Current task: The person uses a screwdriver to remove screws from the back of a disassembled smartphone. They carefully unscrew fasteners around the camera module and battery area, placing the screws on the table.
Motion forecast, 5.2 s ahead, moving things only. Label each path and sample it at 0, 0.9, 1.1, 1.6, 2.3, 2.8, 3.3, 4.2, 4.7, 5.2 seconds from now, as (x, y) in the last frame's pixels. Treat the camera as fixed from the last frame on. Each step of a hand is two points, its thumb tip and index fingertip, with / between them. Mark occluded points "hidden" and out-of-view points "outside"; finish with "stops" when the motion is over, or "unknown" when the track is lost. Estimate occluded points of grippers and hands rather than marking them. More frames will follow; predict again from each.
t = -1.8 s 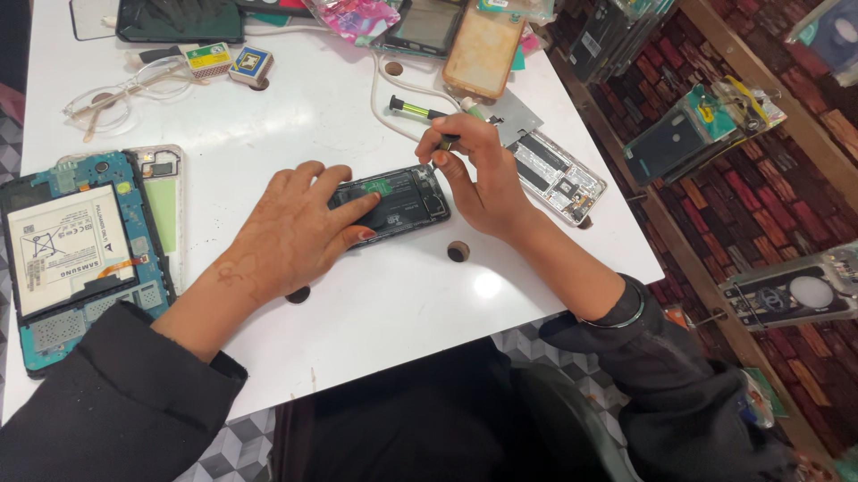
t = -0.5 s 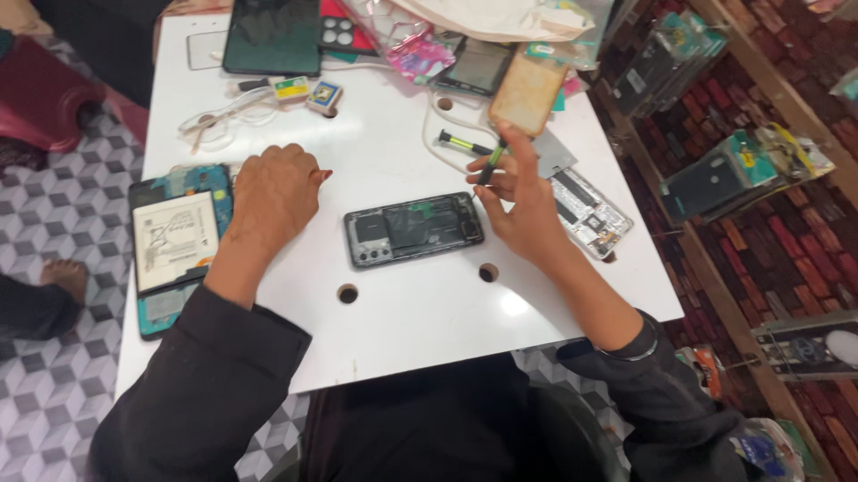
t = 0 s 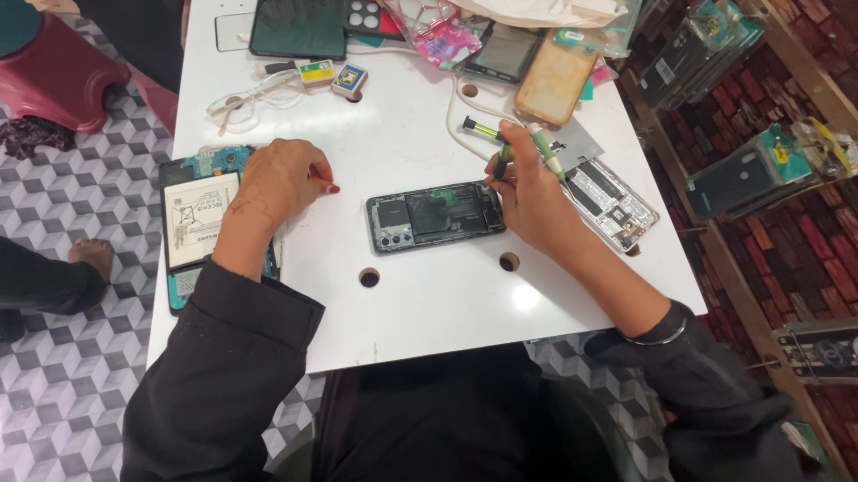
black and green precision screwdriver: (503, 159) (389, 145) (385, 150) (374, 158) (371, 171) (360, 190) (362, 191) (358, 183) (365, 179) (363, 175)
left hand: (332, 190)/(325, 183) (355, 210)/(361, 196) (352, 209)/(362, 197) (351, 211)/(354, 199) (340, 209)/(355, 202) (344, 213)/(350, 208) (347, 227)/(352, 218) (358, 232)/(358, 216) (356, 241)/(350, 220) (353, 249)/(350, 220)
right hand: (496, 182)/(505, 125) (376, 192)/(397, 93) (375, 200)/(391, 101) (367, 204)/(375, 113) (367, 209)/(369, 127) (362, 208)/(357, 165) (359, 213)/(358, 168) (361, 207)/(359, 160) (368, 204)/(366, 155) (369, 199)/(367, 144)

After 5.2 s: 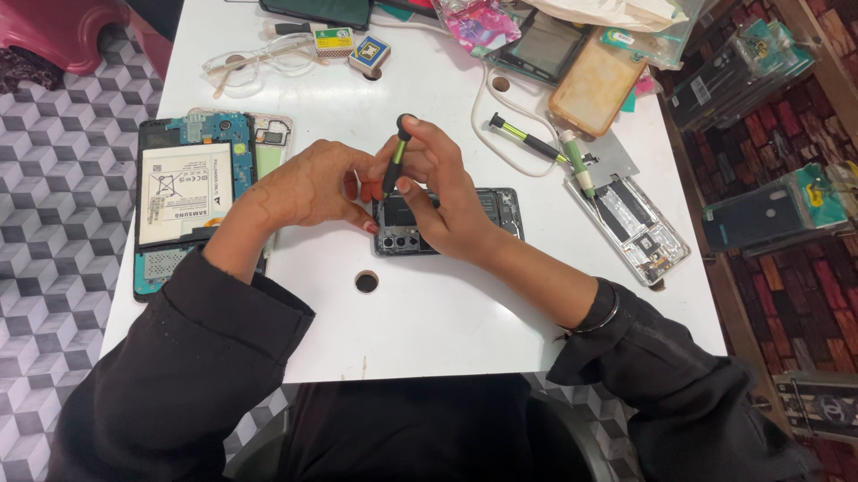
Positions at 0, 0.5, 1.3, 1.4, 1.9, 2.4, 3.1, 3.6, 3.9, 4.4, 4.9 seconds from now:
left hand: (371, 235)/(371, 202) (373, 235)/(369, 203) (372, 238)/(371, 205) (372, 238)/(371, 205) (374, 235)/(377, 196) (375, 237)/(384, 196) (373, 234)/(367, 200) (374, 234)/(371, 193) (373, 235)/(371, 191) (374, 224)/(374, 197) (368, 208)/(378, 194)
right hand: (397, 185)/(406, 124) (394, 190)/(410, 143) (394, 191)/(411, 146) (393, 192)/(412, 147) (387, 195)/(407, 146) (388, 194)/(400, 138) (401, 189)/(401, 135) (402, 189)/(405, 132) (397, 186)/(410, 128) (394, 186)/(418, 122) (397, 184)/(424, 118)

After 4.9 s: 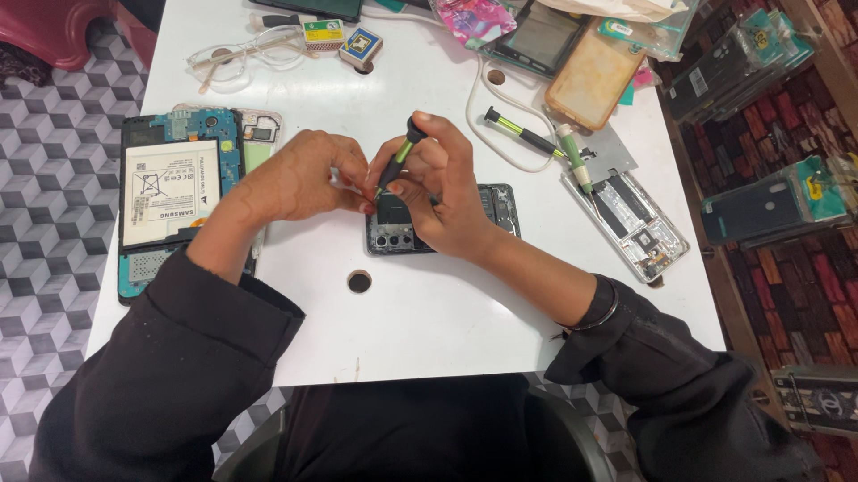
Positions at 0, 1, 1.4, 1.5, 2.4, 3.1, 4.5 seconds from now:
black and green precision screwdriver: (399, 157) (401, 143) (411, 124) (418, 115) (437, 101) stops
black smartphone with back removed: (441, 220) (447, 213) (446, 211) (443, 208) (439, 204) (439, 204) (431, 202)
left hand: (362, 210)/(372, 195) (299, 146)/(303, 142) (288, 167)/(280, 148) (287, 166)/(276, 148) (285, 181)/(280, 159) (284, 173)/(278, 166) (375, 248)/(388, 180)
right hand: (390, 186)/(417, 119) (392, 166)/(414, 113) (403, 149)/(429, 83) (410, 140)/(439, 71) (421, 126)/(468, 59) (416, 125)/(462, 58) (414, 128)/(474, 51)

